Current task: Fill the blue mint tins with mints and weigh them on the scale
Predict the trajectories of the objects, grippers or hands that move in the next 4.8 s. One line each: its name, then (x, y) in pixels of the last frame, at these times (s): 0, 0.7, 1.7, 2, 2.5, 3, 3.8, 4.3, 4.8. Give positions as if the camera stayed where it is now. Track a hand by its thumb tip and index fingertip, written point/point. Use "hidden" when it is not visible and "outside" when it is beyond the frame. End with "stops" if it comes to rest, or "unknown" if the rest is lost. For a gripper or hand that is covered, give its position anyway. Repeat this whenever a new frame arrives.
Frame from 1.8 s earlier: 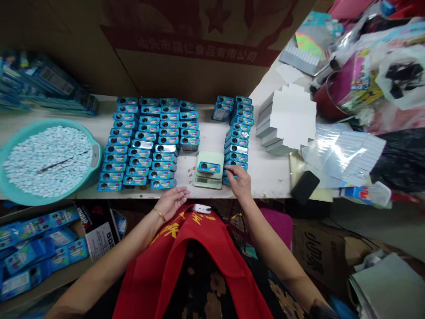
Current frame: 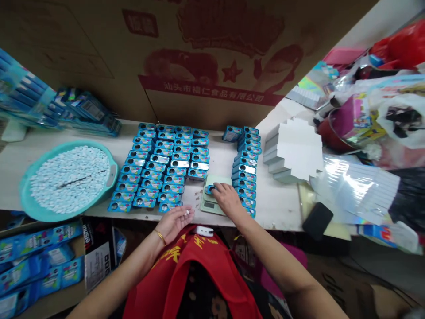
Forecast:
handful of white mints: hidden hidden hidden hidden (60, 190) (113, 205) (197, 229) (191, 226) (192, 228)
left hand: (188, 212)/(190, 208) (191, 233)/(198, 220) (95, 192)/(90, 190) (101, 183)/(88, 182) (53, 184)/(57, 183) unknown
right hand: (216, 195)/(211, 192) (191, 234)/(188, 230) (222, 203)/(218, 198) (216, 216)/(214, 210) (199, 228)/(197, 222) (156, 241)/(153, 232) (202, 230)/(195, 230) (222, 195)/(217, 192) (221, 192)/(215, 190)

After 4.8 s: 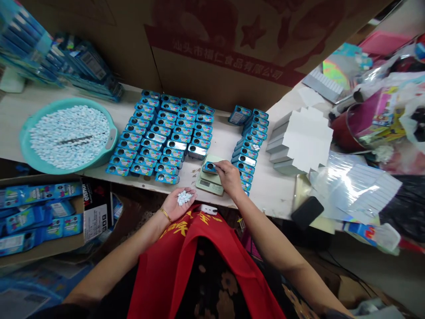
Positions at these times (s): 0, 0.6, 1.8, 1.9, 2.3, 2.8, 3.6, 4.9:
blue mint tin: (213, 168) (213, 168) (213, 168) (213, 168) (213, 168) (214, 168) (193, 158) (193, 158)
blue mint tin: (240, 114) (240, 114) (240, 114) (240, 114) (240, 114) (240, 114) (237, 112) (216, 172)
handful of white mints: (184, 198) (188, 205) (189, 204) (189, 203) (187, 204) (180, 204) (169, 198) (182, 205)
left hand: (185, 190)/(188, 189) (197, 196)/(195, 200) (192, 196)/(195, 196) (192, 195)/(196, 196) (190, 195)/(193, 196) (185, 194)/(187, 195) (173, 187)/(176, 190) (189, 195)/(189, 197)
right hand: (217, 168)/(211, 166) (193, 213)/(188, 215) (198, 200)/(195, 200) (207, 185)/(203, 184) (230, 176)/(227, 170) (216, 177)/(217, 161) (234, 117)/(235, 108) (189, 208)/(186, 207)

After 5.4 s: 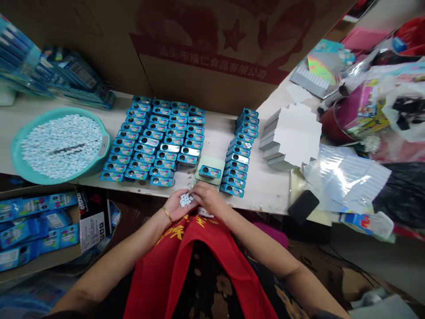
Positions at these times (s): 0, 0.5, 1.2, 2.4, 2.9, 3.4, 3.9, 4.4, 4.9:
handful of white mints: (186, 199) (187, 194) (175, 203) (191, 185) (182, 194) (174, 203) (174, 203) (186, 198) (186, 187)
left hand: (189, 190)/(192, 190) (188, 187)/(194, 185) (177, 196)/(182, 192) (193, 177)/(201, 175) (184, 187)/(191, 183) (176, 196)/(182, 191) (177, 197)/(183, 192) (189, 189)/(195, 187) (189, 179)/(198, 176)
right hand: (193, 194)/(190, 195) (216, 171)/(211, 167) (219, 172)/(214, 169) (210, 172)/(206, 170) (210, 169)/(205, 169) (236, 175)/(233, 170) (216, 177)/(217, 164) (195, 200)/(192, 198) (208, 173)/(204, 171)

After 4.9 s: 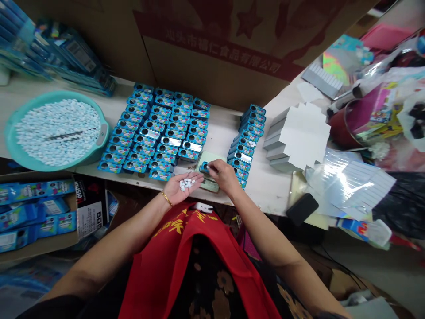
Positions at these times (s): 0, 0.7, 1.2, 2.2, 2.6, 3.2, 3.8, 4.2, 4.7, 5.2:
blue mint tin: (211, 168) (211, 168) (211, 168) (207, 170) (212, 170) (212, 170) (212, 170) (212, 170) (212, 170) (201, 173)
handful of white mints: (186, 183) (173, 197) (171, 199) (164, 199) (175, 201) (176, 204) (179, 201) (177, 201) (176, 200) (162, 206)
left hand: (190, 175)/(199, 172) (175, 189)/(183, 185) (174, 191)/(180, 186) (167, 191)/(173, 185) (179, 189)/(183, 189) (182, 194)/(185, 194) (184, 192)/(192, 191) (183, 193)/(190, 191) (180, 191)/(183, 192) (166, 196)/(169, 197)
right hand: (209, 170)/(206, 168) (223, 170)/(221, 169) (226, 169)/(225, 163) (210, 176)/(210, 166) (183, 201)/(178, 194) (182, 207)/(178, 203) (210, 176)/(206, 172) (214, 169)/(210, 165) (213, 173)/(211, 166) (202, 178)/(201, 167)

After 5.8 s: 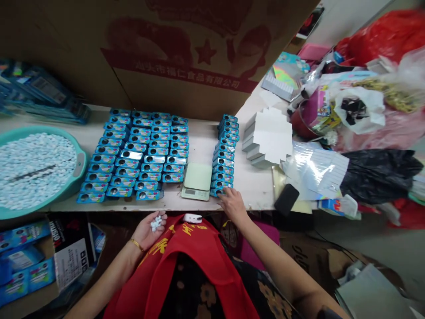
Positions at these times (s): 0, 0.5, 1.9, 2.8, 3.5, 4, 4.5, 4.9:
blue mint tin: (220, 192) (209, 187) (201, 181) (201, 181) (198, 181) (167, 186) (149, 196) (149, 196)
blue mint tin: (222, 184) (222, 184) (222, 184) (222, 184) (222, 184) (222, 184) (220, 187) (198, 178)
handful of white mints: (157, 223) (168, 216) (165, 218) (179, 215) (169, 215) (158, 219) (167, 216) (171, 215)
left hand: (161, 213)/(163, 211) (172, 206)/(175, 207) (166, 208)/(173, 206) (181, 201)/(185, 201) (173, 202)/(174, 206) (163, 208)/(163, 210) (173, 203)/(173, 207) (175, 202)/(176, 205)
right hand: (219, 199)/(218, 193) (210, 191)/(207, 192) (205, 188)/(206, 173) (184, 211)/(179, 207) (196, 191)/(194, 178) (174, 192)/(169, 183) (226, 191)/(222, 190) (200, 182)/(196, 182)

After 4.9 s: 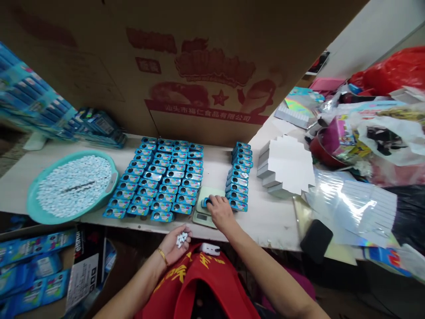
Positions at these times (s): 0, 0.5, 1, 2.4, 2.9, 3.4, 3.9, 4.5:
blue mint tin: (211, 203) (214, 203) (214, 203) (214, 203) (213, 203) (210, 208) (206, 219) (207, 214)
handful of white mints: (181, 239) (182, 245) (183, 246) (178, 236) (180, 231) (182, 232) (191, 224) (191, 222)
left hand: (187, 226)/(188, 230) (188, 227)/(194, 228) (191, 232)/(194, 233) (180, 224)/(184, 225) (182, 222)/(188, 219) (184, 220)/(190, 218) (193, 213)/(194, 214) (193, 209)/(196, 211)
right hand: (212, 208)/(209, 207) (187, 245)/(183, 241) (187, 249)/(184, 247) (218, 209)/(219, 195) (218, 208)/(216, 197) (216, 214)/(213, 202) (214, 226)/(207, 213) (215, 220)/(210, 207)

